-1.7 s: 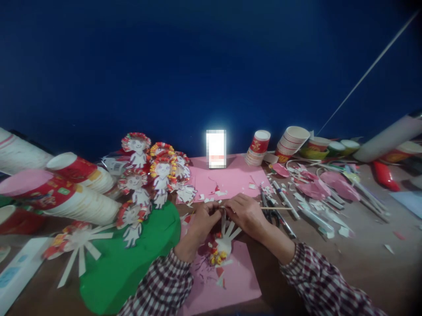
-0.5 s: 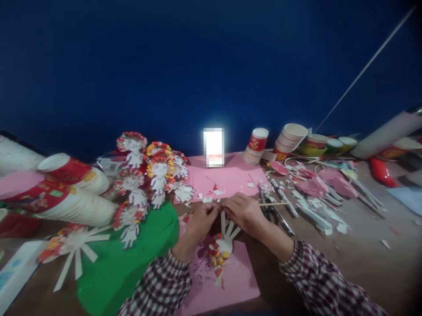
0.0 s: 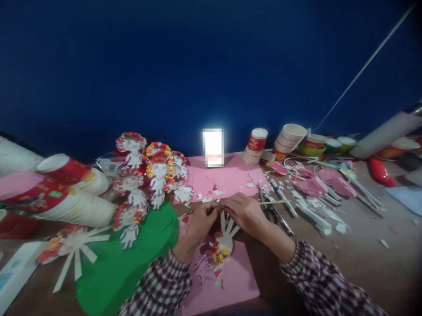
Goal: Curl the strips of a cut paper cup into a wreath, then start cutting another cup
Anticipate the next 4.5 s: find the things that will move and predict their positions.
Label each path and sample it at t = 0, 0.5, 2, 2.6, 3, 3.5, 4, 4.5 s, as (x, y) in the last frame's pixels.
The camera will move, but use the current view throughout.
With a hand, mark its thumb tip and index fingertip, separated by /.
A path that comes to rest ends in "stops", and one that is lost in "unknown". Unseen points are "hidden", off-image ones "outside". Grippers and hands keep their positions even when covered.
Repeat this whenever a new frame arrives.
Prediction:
cut paper cup wreath with curled strips: (222, 243) (222, 241) (221, 235) (220, 233) (220, 233) (220, 233) (220, 231) (220, 229)
left hand: (222, 207)/(225, 209) (223, 209)/(224, 207) (222, 207)/(222, 205) (220, 204)/(222, 204) (221, 205)/(220, 215) (221, 207)/(222, 211) (222, 207)/(218, 201) (220, 205)/(222, 207)

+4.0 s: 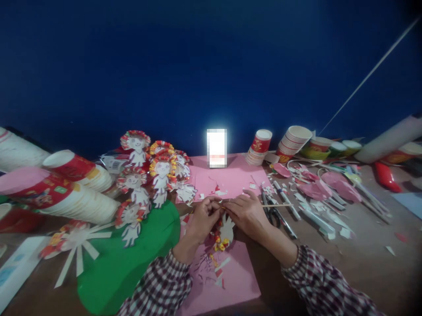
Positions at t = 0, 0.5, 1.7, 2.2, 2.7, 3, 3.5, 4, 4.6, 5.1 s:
cut paper cup wreath with curled strips: (223, 232) (222, 230) (222, 228) (222, 226) (223, 227) (223, 227) (223, 224) stops
left hand: (225, 208)/(221, 201) (223, 205)/(224, 208) (225, 208)/(223, 203) (223, 204)/(223, 214) (224, 206)/(223, 216) (225, 207)/(225, 214) (225, 207)/(226, 210) (224, 205)/(225, 211) (224, 206)/(224, 213) (225, 207)/(226, 208)

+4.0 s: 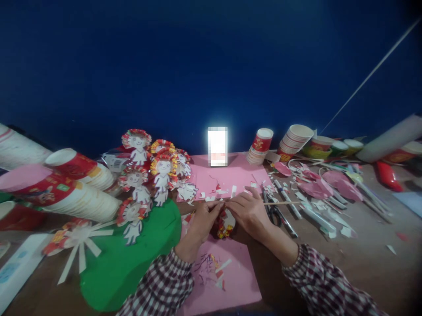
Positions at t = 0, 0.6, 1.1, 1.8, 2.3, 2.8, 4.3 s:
thin wooden skewer: (268, 204) (268, 204) (269, 203) (268, 205) (268, 203) (268, 207) (256, 197)
right hand: (229, 206)/(226, 206) (229, 206)/(226, 206) (229, 206)/(225, 205) (228, 207)/(227, 207) (228, 207)/(228, 208) (227, 207)/(227, 207) (237, 206)/(235, 211)

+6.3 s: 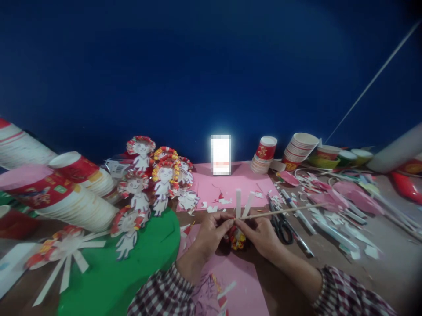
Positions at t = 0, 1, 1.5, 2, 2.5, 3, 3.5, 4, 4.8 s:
cut paper cup wreath with curled strips: (237, 232) (237, 233) (238, 233) (230, 223) (234, 228) (236, 231) (236, 230) (236, 231) (233, 226)
thin wooden skewer: (277, 212) (278, 212) (277, 211) (253, 197) (247, 208) (264, 212) (282, 210) (282, 209) (270, 227)
left hand: (235, 221)/(234, 219) (235, 222)/(234, 219) (234, 221)/(234, 219) (226, 212)/(224, 210) (231, 217)/(231, 216) (234, 220)/(234, 219) (233, 219)/(234, 219) (233, 220)/(233, 219) (231, 216)/(229, 213)
right hand: (236, 221)/(233, 219) (235, 221)/(232, 221) (235, 220)/(234, 221) (241, 217)/(239, 216) (246, 223)/(240, 215) (245, 221)/(239, 215) (244, 219)/(239, 214) (245, 219)/(240, 215) (245, 225)/(243, 215)

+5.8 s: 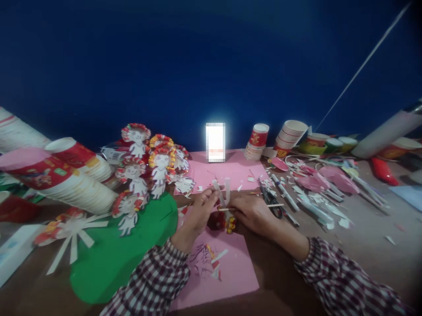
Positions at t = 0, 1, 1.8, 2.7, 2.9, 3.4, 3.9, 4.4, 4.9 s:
cut paper cup wreath with curled strips: (224, 218) (229, 233) (227, 234) (227, 236) (228, 235) (225, 237) stops
thin wooden skewer: (257, 207) (271, 199) (269, 193) (269, 193) (269, 192) (268, 194) (267, 197) stops
right hand: (233, 208)/(230, 208) (235, 198)/(232, 197) (235, 197)/(230, 196) (235, 200)/(227, 197) (235, 201)/(227, 198) (230, 199)/(225, 196) stops

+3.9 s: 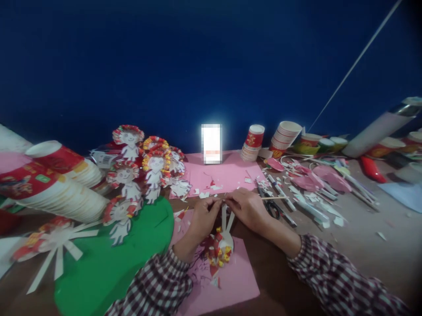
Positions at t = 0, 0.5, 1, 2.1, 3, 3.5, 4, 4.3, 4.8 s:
cut paper cup wreath with curled strips: (223, 244) (221, 242) (221, 242) (220, 243) (225, 236) (224, 236) (222, 234) (224, 235) (226, 231)

